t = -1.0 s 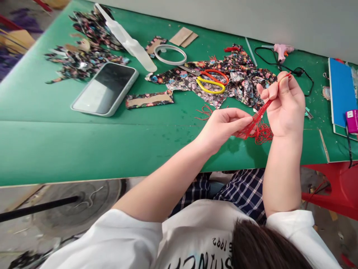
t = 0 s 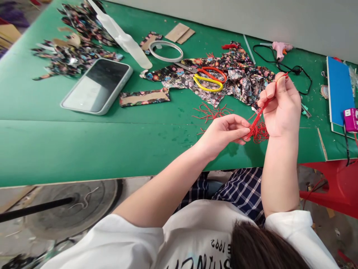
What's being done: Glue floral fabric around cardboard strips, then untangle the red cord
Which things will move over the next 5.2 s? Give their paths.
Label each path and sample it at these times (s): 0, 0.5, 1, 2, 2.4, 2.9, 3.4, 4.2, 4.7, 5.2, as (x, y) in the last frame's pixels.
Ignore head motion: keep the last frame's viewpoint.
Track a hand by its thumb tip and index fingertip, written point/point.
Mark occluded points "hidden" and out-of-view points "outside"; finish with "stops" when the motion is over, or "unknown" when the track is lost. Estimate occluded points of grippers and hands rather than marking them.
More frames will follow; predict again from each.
bundle of red cords: (259, 116) (254, 106) (252, 111) (259, 121) (258, 121) (258, 122) (258, 119) (265, 118) (268, 117) (277, 117)
short red cord strand: hidden hidden hidden hidden hidden hidden (248, 124) (169, 125) stops
left hand: (256, 132)/(248, 128) (251, 109)/(255, 101) (252, 119)/(254, 116) (253, 127)/(254, 124) (249, 124)/(250, 127) (251, 126)/(253, 129) (241, 129)/(242, 134) (205, 123)/(212, 107) (263, 126)/(261, 128) (258, 132)/(258, 127)
right hand: (282, 72)/(272, 81) (266, 76)/(261, 85) (261, 76)/(254, 84) (283, 72)/(273, 83) (282, 70)/(274, 82) (279, 71)/(274, 81) (285, 75)/(278, 83) (290, 72)/(288, 82) (299, 72)/(294, 81) (317, 74)/(300, 80)

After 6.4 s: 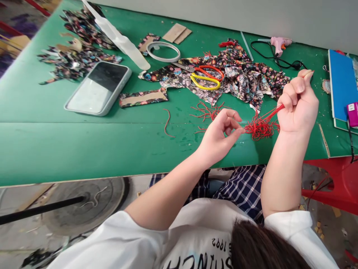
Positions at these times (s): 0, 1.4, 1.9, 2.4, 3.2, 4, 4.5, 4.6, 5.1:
bundle of red cords: (275, 112) (275, 114) (274, 113) (272, 114) (229, 127) (224, 108) (222, 104) (227, 99) (242, 104)
long red cord strand: (247, 130) (147, 126) hidden hidden (124, 127) stops
left hand: (244, 131)/(238, 124) (112, 138)/(121, 140) (197, 117)/(198, 115) (194, 111)/(193, 117) (204, 90)/(199, 91) (217, 96)/(221, 97) (223, 84)/(218, 89) (217, 76)/(215, 85) (207, 46)/(205, 54)
right hand: (312, 65)/(299, 76) (306, 67)/(300, 79) (304, 68)/(297, 81) (301, 68)/(294, 80) (215, 90)/(219, 99) (220, 94)/(223, 102) (219, 96)/(222, 103) (225, 93)/(226, 99) (249, 80)/(247, 87)

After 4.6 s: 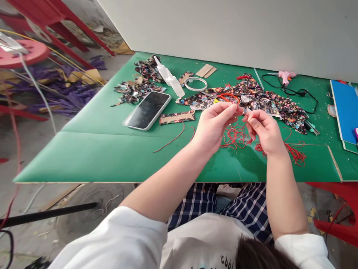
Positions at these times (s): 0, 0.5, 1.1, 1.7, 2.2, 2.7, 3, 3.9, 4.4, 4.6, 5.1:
bundle of red cords: (246, 123) (256, 126) (256, 123) (255, 124) (254, 126) (252, 127) (253, 129) (254, 127) (254, 124) (255, 125) (255, 127)
left hand: (242, 108)/(238, 113) (236, 89)/(234, 94) (252, 109)/(251, 110) (254, 113)/(249, 100) (252, 116)/(249, 106) (251, 120)/(250, 113) (251, 121)/(251, 116) (254, 116)/(255, 114) (251, 112)/(250, 112) (254, 115)/(253, 117) (261, 117)/(250, 119)
right hand: (245, 119)/(244, 123) (262, 109)/(260, 113) (261, 107)/(258, 111) (255, 110)/(252, 113) (254, 111)/(250, 113) (251, 114)/(248, 117) (248, 117)/(247, 121) (255, 109)/(253, 113) (254, 108)/(253, 114) (255, 109)/(254, 113) (254, 113)/(252, 114)

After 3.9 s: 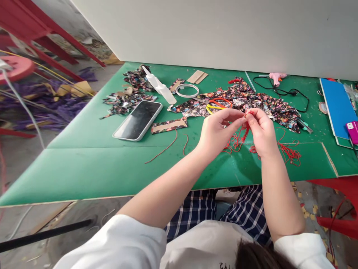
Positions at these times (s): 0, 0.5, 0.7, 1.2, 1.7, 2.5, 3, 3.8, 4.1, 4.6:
bundle of red cords: (246, 130) (245, 128) (247, 128) (246, 131) (240, 132) (238, 133) (247, 121) (248, 126) (249, 115) (244, 123)
left hand: (245, 120)/(246, 117) (242, 116)/(241, 116) (245, 119)/(244, 121) (251, 121)/(241, 123) (246, 123)/(242, 126) (247, 120)/(243, 126) (245, 128)/(241, 130) (244, 116)/(249, 106) (256, 117)/(260, 107) (244, 120)/(247, 123)
right hand: (245, 112)/(244, 117) (244, 112)/(244, 117) (245, 112)/(245, 116) (244, 116)/(243, 118) (241, 119)/(243, 120) (240, 118)/(241, 121) (257, 107)/(254, 111) (252, 114)/(253, 114) (249, 114)/(249, 114) (244, 115)/(248, 116)

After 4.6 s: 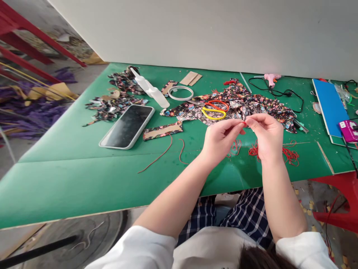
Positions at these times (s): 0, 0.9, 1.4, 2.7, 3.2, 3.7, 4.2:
bundle of red cords: (244, 127) (237, 127) (236, 127) (233, 124) (232, 124) (235, 125) (237, 126)
left hand: (243, 124)/(247, 127) (236, 130)/(236, 132) (235, 130)/(235, 132) (234, 127)/(234, 130) (232, 127)/(232, 131) (235, 128)/(234, 132) (237, 129)/(236, 133)
right hand: (244, 119)/(248, 120) (240, 127)/(240, 126) (239, 127)/(239, 128) (239, 127)/(238, 131) (238, 124)/(238, 128) (243, 122)/(239, 127) (242, 123)/(239, 127)

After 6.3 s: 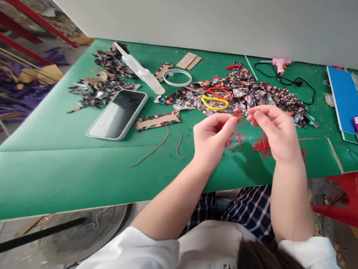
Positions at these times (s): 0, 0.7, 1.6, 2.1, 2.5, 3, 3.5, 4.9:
right hand: (252, 114)/(247, 113) (237, 121)/(239, 119) (235, 121)/(240, 117) (238, 119)/(241, 117) (239, 117)/(239, 116) (239, 115)/(239, 117) (234, 122)/(236, 114) (239, 114)/(239, 117)

